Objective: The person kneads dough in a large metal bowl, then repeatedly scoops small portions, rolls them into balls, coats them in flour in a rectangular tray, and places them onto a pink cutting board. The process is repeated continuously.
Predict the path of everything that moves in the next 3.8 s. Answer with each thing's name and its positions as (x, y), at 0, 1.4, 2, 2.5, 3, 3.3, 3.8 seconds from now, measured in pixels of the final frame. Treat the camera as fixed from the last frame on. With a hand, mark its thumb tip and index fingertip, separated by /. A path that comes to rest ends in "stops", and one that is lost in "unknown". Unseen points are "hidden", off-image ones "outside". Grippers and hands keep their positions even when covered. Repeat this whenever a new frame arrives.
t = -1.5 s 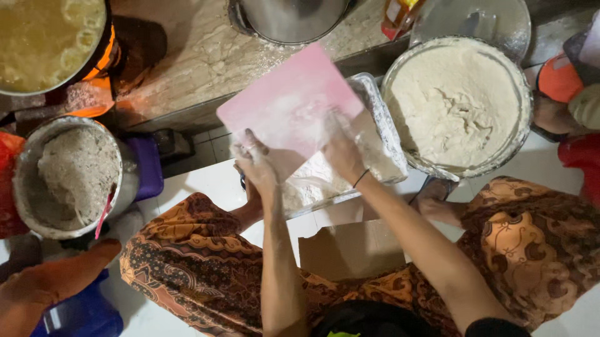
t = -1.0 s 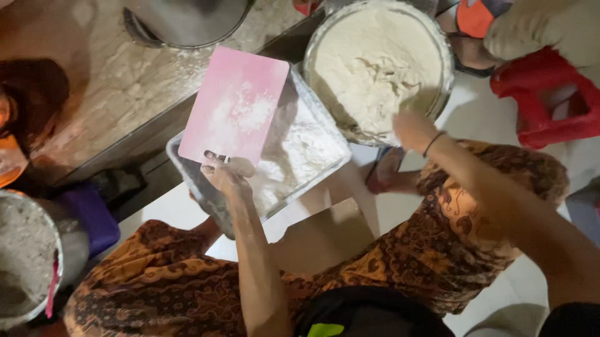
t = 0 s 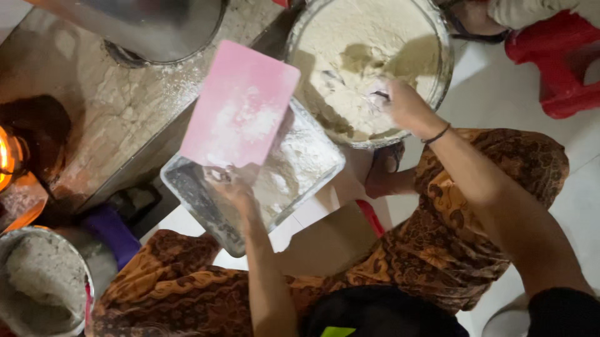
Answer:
dough-covered metal spoon: (361, 88) (330, 146) hidden hidden hidden (373, 124) (401, 105)
left hand: (233, 170)/(206, 175) (328, 168)/(339, 179) (300, 170)/(303, 173) (303, 188)/(300, 178) (302, 179)/(298, 176) (307, 180)/(301, 166) (307, 180)/(297, 170)
right hand: (374, 115)/(375, 104) (334, 118)/(335, 118) (390, 92)/(382, 88) (387, 113)/(390, 117) (404, 122)/(405, 121) (394, 121)/(401, 124) (426, 110)/(432, 111)

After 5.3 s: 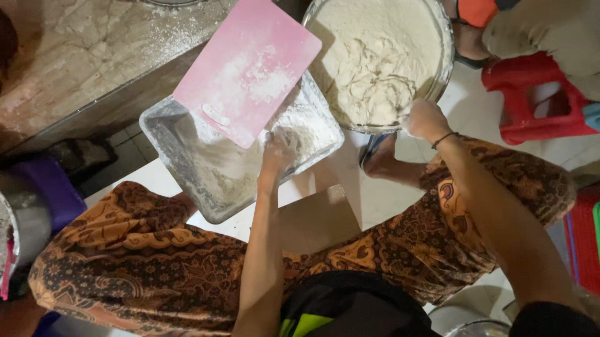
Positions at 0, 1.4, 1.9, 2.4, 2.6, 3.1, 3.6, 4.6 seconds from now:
pink cutting board: (247, 69) (247, 69) (247, 69) (247, 69) (247, 69) (247, 69) (247, 69) (291, 64)
dough-covered metal spoon: hidden (372, 83) (375, 92) (379, 101) (365, 115) (362, 114) hidden hidden
small piece of dough: hidden hidden hidden (359, 92) (340, 116) (317, 111) (281, 134) hidden
left hand: (299, 147)/(288, 128) (287, 144)/(285, 148) (288, 140)/(282, 145) (301, 130)/(300, 123) (329, 116)/(333, 111) (306, 105)/(316, 101) (254, 122)/(274, 123) (226, 113)/(234, 108)
right hand: (405, 126)/(414, 129) (397, 99)/(396, 102) (376, 130)/(374, 126) (395, 119)/(395, 107) (389, 116)/(383, 105) (391, 107)/(381, 108) (364, 129)/(367, 128) (295, 106)/(291, 98)

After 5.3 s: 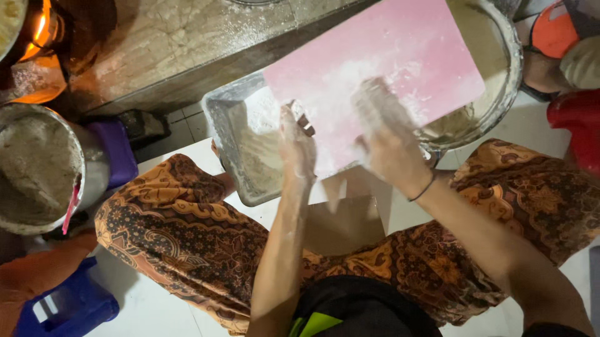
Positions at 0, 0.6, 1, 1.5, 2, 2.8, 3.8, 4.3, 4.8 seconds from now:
pink cutting board: (373, 82) (348, 96) (366, 91) (355, 86) (371, 100) outside (320, 78) stops
dough-covered metal spoon: hidden hidden hidden hidden hidden hidden hidden (420, 136) (420, 117)
small piece of dough: hidden (371, 132) (371, 113) (386, 95) (386, 95) outside hidden hidden hidden
small piece of dough: hidden hidden hidden hidden hidden hidden hidden (387, 138) (355, 116)
left hand: (280, 115)/(289, 104) (250, 114)/(263, 105) (270, 116)/(283, 108) (263, 118)/(273, 108) (282, 125)/(291, 119) (209, 61)/(210, 58) (340, 160)/(330, 149) (383, 118)/(394, 123) (348, 111)/(356, 108)
right hand: (353, 139)/(360, 103) (367, 160)/(370, 113) (356, 151)/(374, 100) (375, 132)/(390, 84) (378, 142)/(396, 92) (407, 164)/(416, 163) (405, 148)/(412, 154) (443, 144)/(437, 132) (454, 145)/(446, 135)

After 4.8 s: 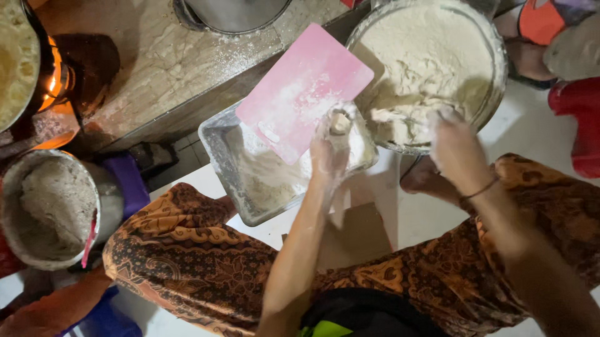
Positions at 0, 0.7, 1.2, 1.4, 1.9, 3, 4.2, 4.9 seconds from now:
pink cutting board: (305, 92) (304, 86) (346, 83) (352, 82) (346, 87) (215, 15) (299, 86) (299, 86)
dough-covered metal spoon: (405, 114) hidden hidden hidden hidden hidden hidden (407, 135)
small piece of dough: (339, 122) (364, 117) (358, 116) (355, 115) (347, 113) outside hidden hidden
left hand: (332, 118)/(339, 114) (264, 122)/(250, 135) (276, 136)/(284, 128) (268, 124)/(278, 114) (265, 131)/(270, 122) (210, 94)/(212, 92) (325, 162)/(321, 157) (370, 130)/(379, 130)
right hand: (442, 138)/(433, 129) (360, 103)/(352, 102) (338, 136)/(328, 126) (328, 143)/(322, 134) (338, 141)/(341, 107) (362, 148)/(365, 103) (390, 135)/(391, 132) (427, 137)/(425, 132)

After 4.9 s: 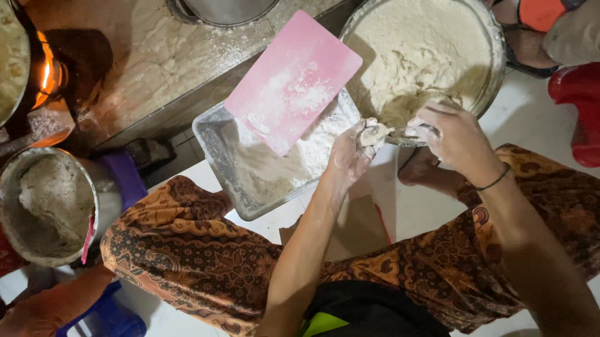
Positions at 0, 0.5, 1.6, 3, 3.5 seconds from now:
pink cutting board: (293, 82) (293, 82) (340, 81) (339, 102) (348, 103)
dough-covered metal spoon: (401, 133) (413, 107) (409, 137) stops
small piece of dough: (372, 135) (323, 118) hidden (345, 132) (341, 125)
left hand: (366, 127)/(375, 126) (309, 117)/(319, 108) (270, 127)/(278, 119) (247, 133)/(259, 126) (263, 134)/(274, 126)
right hand: (423, 133)/(421, 128) (440, 131)/(431, 126) (328, 136)/(318, 122) (350, 159)/(340, 117) (338, 164)/(338, 114)

